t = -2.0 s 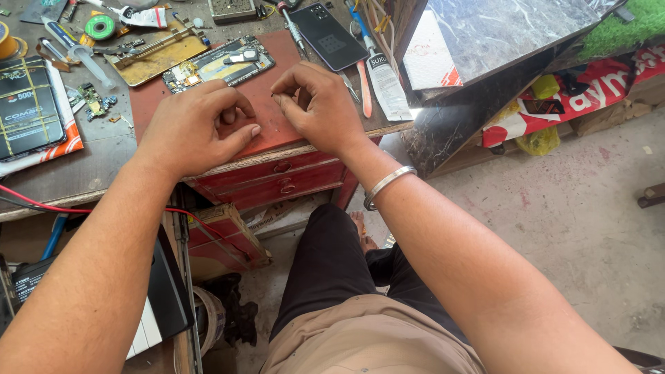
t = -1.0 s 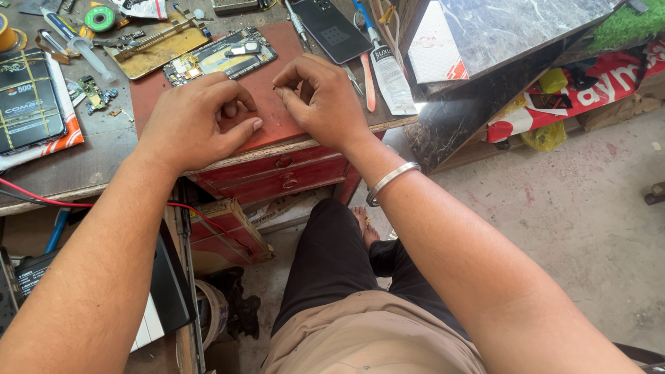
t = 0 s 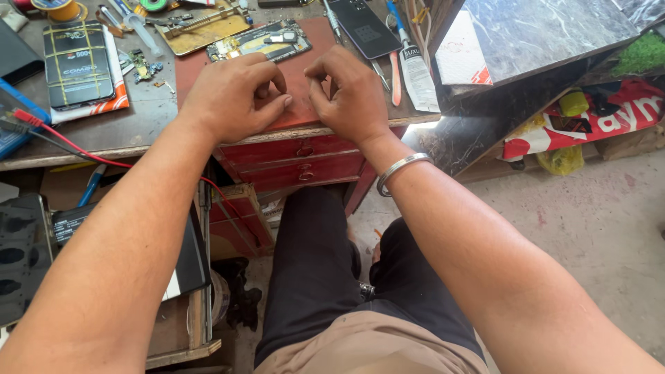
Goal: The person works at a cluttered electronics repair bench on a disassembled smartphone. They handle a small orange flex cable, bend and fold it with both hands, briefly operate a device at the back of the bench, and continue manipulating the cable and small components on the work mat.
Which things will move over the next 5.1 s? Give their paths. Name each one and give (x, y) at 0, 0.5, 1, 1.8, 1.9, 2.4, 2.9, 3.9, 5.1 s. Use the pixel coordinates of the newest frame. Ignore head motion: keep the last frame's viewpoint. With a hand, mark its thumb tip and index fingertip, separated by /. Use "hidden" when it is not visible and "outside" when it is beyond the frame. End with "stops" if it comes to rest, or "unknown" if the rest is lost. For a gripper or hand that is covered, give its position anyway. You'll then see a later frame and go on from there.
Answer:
orange flex cable: hidden hidden hidden (316, 195) (315, 194) (316, 182) (317, 163) (258, 62) (248, 23)
left hand: (292, 99)/(280, 90) (285, 90)/(274, 85) (326, 189)/(320, 190) (302, 199)/(313, 187) (303, 215)/(315, 196) (322, 186)/(333, 176) (313, 185)/(322, 175) (266, 87)/(262, 81) (246, 60)/(256, 53)
right hand: (311, 79)/(314, 75) (308, 78)/(309, 73) (311, 79)/(313, 75) (313, 81)/(313, 77) (312, 82)/(314, 78) (311, 81)/(313, 78) (316, 76)/(314, 70) (304, 79)/(301, 71) (306, 72)/(295, 62)

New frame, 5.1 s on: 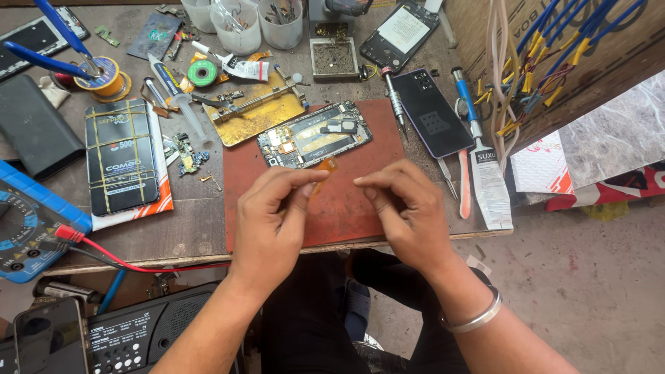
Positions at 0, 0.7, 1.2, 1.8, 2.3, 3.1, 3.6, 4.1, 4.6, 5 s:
orange flex cable: (323, 171) (342, 213) (345, 220) (342, 223) (345, 222) (340, 220) (344, 224) (341, 224) (348, 229) (352, 224)
left hand: (309, 186)/(321, 176) (340, 211)/(344, 193) (335, 198)/(337, 181) (334, 198)/(336, 179) (332, 199)/(336, 182) (327, 196)/(327, 173) (332, 202)/(331, 178) (333, 201)/(333, 187) (335, 203)/(335, 191) (324, 190)/(320, 178)
right hand: (371, 190)/(361, 182) (350, 186)/(345, 179) (350, 195)/(342, 191) (351, 199)/(339, 186) (351, 198)/(339, 188) (350, 193)/(342, 191) (347, 194)/(344, 195) (358, 188)/(359, 186) (345, 203)/(346, 202) (349, 198)/(351, 200)

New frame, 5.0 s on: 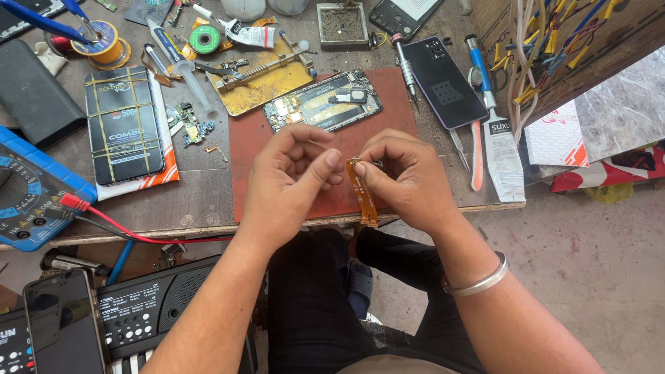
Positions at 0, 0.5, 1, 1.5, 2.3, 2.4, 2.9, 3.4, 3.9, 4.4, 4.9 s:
orange flex cable: (363, 194) (352, 167) (350, 175) (349, 176) (350, 171) (351, 170) (356, 156) (353, 149) (348, 148) (339, 146) (339, 149)
left hand: (335, 158)/(330, 146) (341, 168)/(341, 171) (341, 171)/(342, 173) (340, 174)/(339, 175) (337, 173)/(337, 175) (332, 162)/(330, 168) (344, 167)/(335, 160) (344, 164)/(341, 141) (343, 160)/(348, 146) (333, 151)/(333, 155) (334, 154)/(337, 156)
right hand: (360, 167)/(361, 169) (361, 169)/(365, 171) (357, 176)/(365, 176) (353, 180)/(363, 179) (356, 176)/(365, 176) (356, 176)/(364, 176) (362, 162)/(365, 161) (362, 153)/(365, 146) (352, 170)/(346, 154) (369, 152)/(368, 140) (360, 160)/(361, 148)

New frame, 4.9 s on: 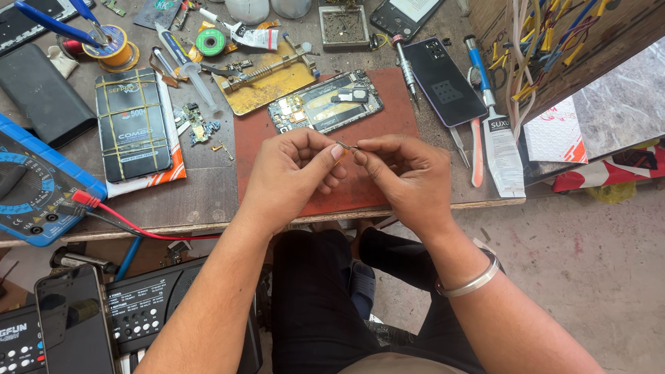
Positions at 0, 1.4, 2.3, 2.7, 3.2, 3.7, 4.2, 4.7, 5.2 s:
orange flex cable: (342, 146) (346, 150) (340, 169) (347, 158) (342, 151) (345, 150) stops
tiny dark connector piece: (353, 148) (353, 154) (364, 153) (368, 153) (370, 140) (357, 149) stops
left hand: (337, 151)/(339, 154) (342, 156)/(344, 158) (345, 166)/(343, 170) (343, 160)/(344, 164) (339, 156)/(341, 155) (341, 156)/(345, 154) stops
right hand: (362, 156)/(363, 144) (364, 158)/(358, 149) (360, 166)/(359, 165) (370, 148)/(373, 148) (372, 146)/(376, 139) (370, 154)/(365, 143) stops

